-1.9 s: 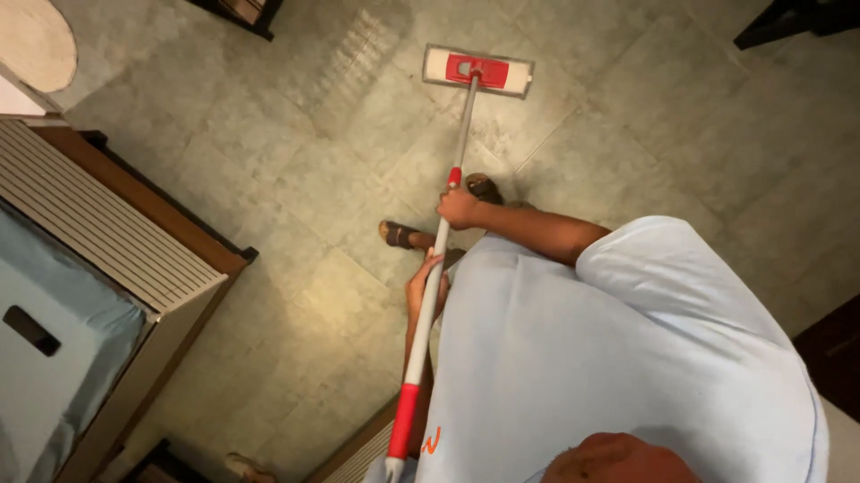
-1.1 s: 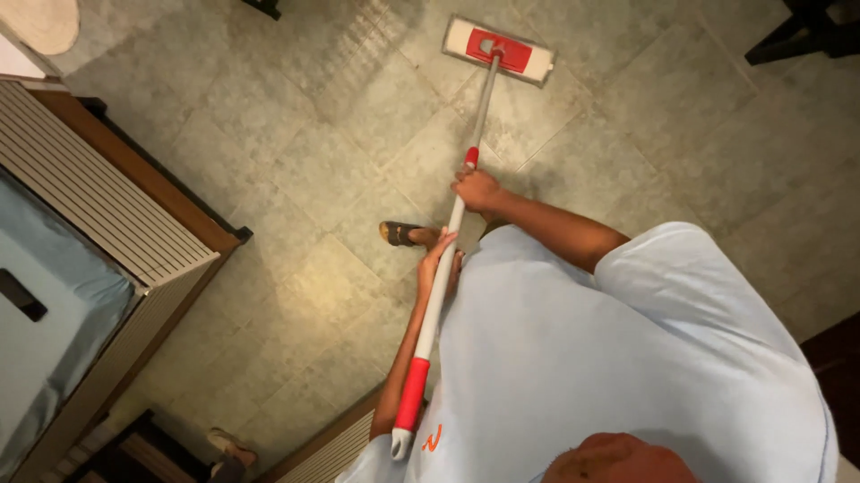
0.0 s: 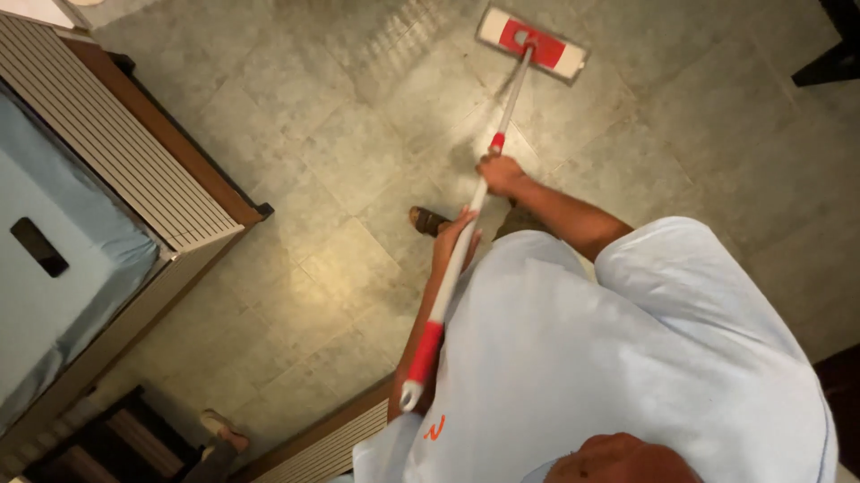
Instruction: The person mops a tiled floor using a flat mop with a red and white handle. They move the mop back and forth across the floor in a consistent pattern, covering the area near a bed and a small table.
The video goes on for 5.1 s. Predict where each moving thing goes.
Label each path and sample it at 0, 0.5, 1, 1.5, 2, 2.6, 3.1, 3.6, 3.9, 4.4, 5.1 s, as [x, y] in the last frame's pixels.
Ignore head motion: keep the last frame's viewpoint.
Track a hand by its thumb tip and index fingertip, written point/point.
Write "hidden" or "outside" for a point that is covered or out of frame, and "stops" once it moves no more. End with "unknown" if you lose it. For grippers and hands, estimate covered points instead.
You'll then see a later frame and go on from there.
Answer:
red and white flat mop: [480, 196] [408, 229] [416, 194] [389, 220] [384, 189] [395, 138] [325, 142] [316, 127] [258, 143] [291, 137] [330, 152]
left hand: [481, 231]/[478, 211] [397, 271]/[395, 253] [402, 233]/[398, 213] [365, 260]/[365, 243] [364, 225]/[360, 206] [368, 165]/[365, 142] [292, 176]/[292, 150] [276, 151]/[278, 131] [200, 166]/[208, 146] [242, 164]/[249, 140] [300, 184]/[306, 157]
right hand: [484, 181]/[482, 176] [422, 218]/[418, 212] [434, 183]/[431, 175] [409, 210]/[406, 203] [393, 177]/[403, 177] [418, 138]/[416, 133] [353, 146]/[351, 140] [348, 129]/[345, 123] [295, 150]/[295, 140] [323, 138]/[322, 131] [356, 153]/[355, 143]

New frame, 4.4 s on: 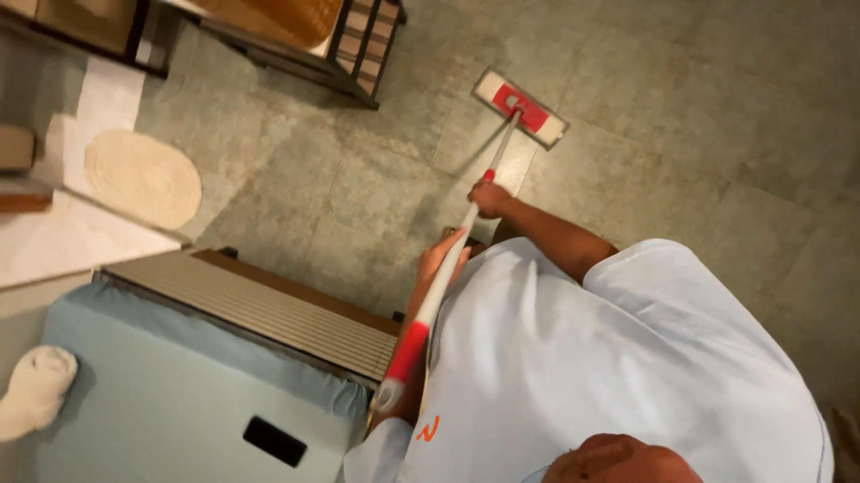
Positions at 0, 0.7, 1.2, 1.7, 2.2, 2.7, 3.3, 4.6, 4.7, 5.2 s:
red and white flat mop: [470, 216] [504, 213] [515, 224] [548, 232] [547, 227] [568, 226] [557, 244] [538, 258] [527, 264] [529, 251]
left hand: [469, 252]/[465, 228] [512, 248]/[509, 220] [519, 261]/[526, 233] [554, 279]/[565, 246] [562, 256]/[567, 235] [582, 262]/[591, 242] [573, 277]/[579, 258] [552, 299]/[559, 279] [537, 304]/[544, 287] [548, 279]/[551, 259]
right hand: [476, 209]/[471, 204] [509, 208]/[503, 199] [514, 217]/[513, 212] [542, 226]/[536, 222] [538, 223]/[536, 219] [559, 215]/[554, 213] [548, 232]/[546, 229] [524, 244]/[521, 239] [518, 249]/[515, 248] [539, 234]/[529, 219]

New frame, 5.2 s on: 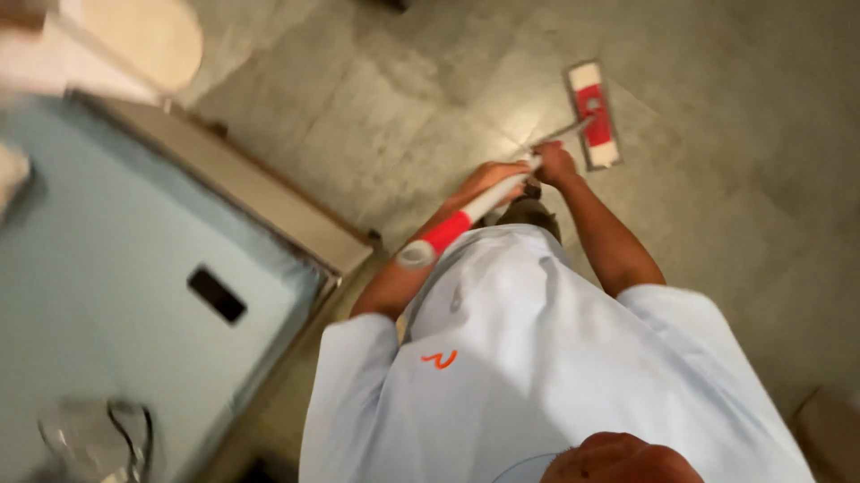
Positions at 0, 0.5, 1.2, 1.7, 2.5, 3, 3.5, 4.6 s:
red and white flat mop: [517, 178] [505, 196] [542, 200] [455, 205] [431, 176] [462, 152] [442, 160] [540, 143]
left hand: [526, 200]/[535, 181] [505, 209]/[508, 200] [538, 229]/[545, 209] [438, 234]/[449, 213] [411, 199]/[423, 179] [445, 169]/[458, 150] [425, 178]/[438, 158] [533, 166]/[546, 143]
right hand: [534, 170]/[528, 152] [522, 191]/[518, 177] [547, 198]/[539, 189] [466, 204]/[463, 197] [445, 179]/[443, 168] [475, 155]/[472, 148] [458, 162]/[454, 155] [545, 146]/[542, 138]

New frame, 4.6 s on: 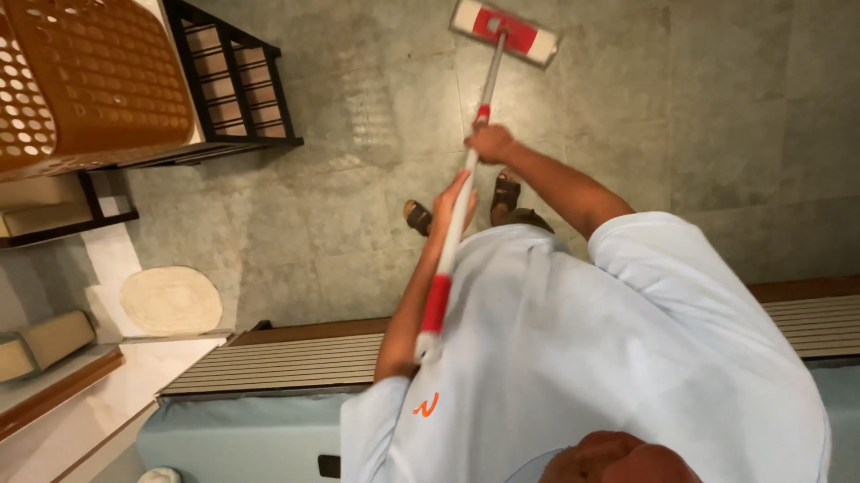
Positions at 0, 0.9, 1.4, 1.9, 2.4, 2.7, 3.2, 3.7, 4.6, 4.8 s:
red and white flat mop: [470, 162] [445, 172] [426, 184] [448, 171] [413, 224] [406, 224] [413, 191] [389, 229] [364, 223] [370, 178]
left hand: [476, 191]/[471, 168] [442, 201]/[439, 178] [421, 216]/[419, 192] [450, 200]/[442, 175] [408, 258]/[399, 234] [403, 256]/[392, 234] [407, 223]/[400, 201] [383, 259]/[370, 240] [359, 256]/[345, 234] [365, 207]/[354, 186]
right hand: [479, 154]/[471, 150] [455, 163]/[449, 158] [436, 174]/[435, 171] [459, 163]/[451, 154] [420, 207]/[426, 209] [413, 206]/[419, 205] [409, 169]/[422, 155] [397, 209]/[398, 210] [377, 211]/[368, 208] [385, 168]/[372, 162]

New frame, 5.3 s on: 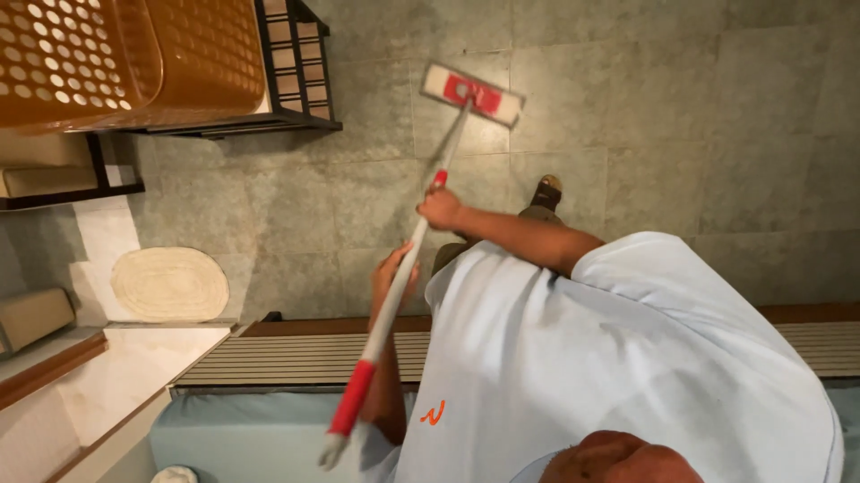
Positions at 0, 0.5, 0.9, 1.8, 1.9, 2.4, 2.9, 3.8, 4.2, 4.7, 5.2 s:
red and white flat mop: [421, 229] [487, 179] [471, 214] [506, 202] [511, 199] [566, 157] [527, 189] [472, 214] [500, 184] [428, 231] [451, 187]
left hand: [416, 268]/[413, 244] [486, 210]/[486, 187] [473, 251]/[472, 226] [512, 235]/[510, 213] [517, 235]/[515, 213] [578, 180]/[577, 161] [534, 215]/[535, 198] [473, 253]/[480, 229] [502, 217]/[507, 191] [429, 269]/[428, 245] [456, 216]/[450, 193]
right hand: [427, 214]/[426, 213] [489, 169]/[484, 162] [472, 200]/[472, 198] [504, 186]/[502, 183] [509, 189]/[503, 186] [562, 149]/[554, 134] [523, 180]/[522, 174] [470, 200]/[471, 195] [506, 174]/[498, 160] [433, 217]/[428, 213] [456, 171]/[449, 167]

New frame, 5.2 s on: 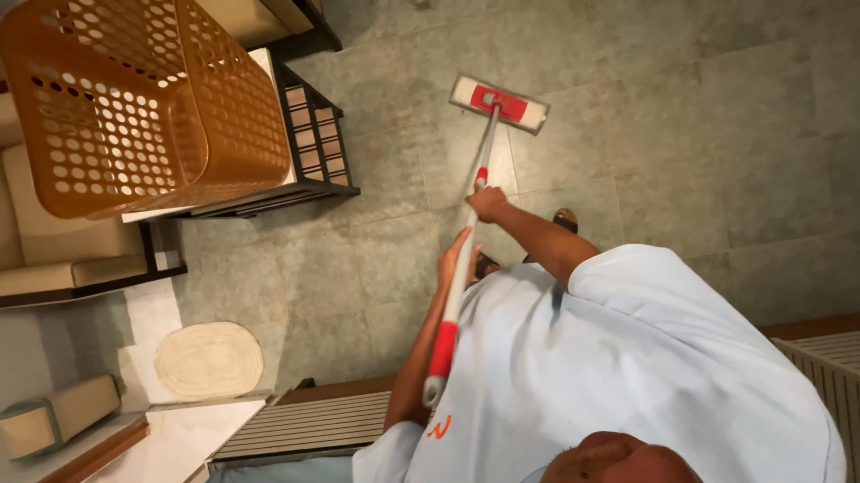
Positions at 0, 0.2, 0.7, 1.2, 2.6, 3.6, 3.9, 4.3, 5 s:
red and white flat mop: [472, 221] [443, 261] [461, 227] [443, 268] [494, 173] [474, 229] [466, 261] [468, 209] [473, 212]
left hand: [480, 245]/[472, 223] [452, 293]/[441, 271] [475, 249]/[459, 232] [453, 296]/[441, 279] [521, 180]/[502, 167] [489, 241]/[475, 228] [479, 280]/[467, 267] [483, 227]/[468, 212] [487, 228]/[473, 212]
right hand: [475, 208]/[467, 206] [440, 245]/[447, 245] [465, 213]/[458, 212] [449, 256]/[446, 256] [491, 169]/[488, 169] [471, 219]/[473, 218] [465, 247]/[465, 246] [469, 194]/[460, 193] [472, 200]/[470, 201]

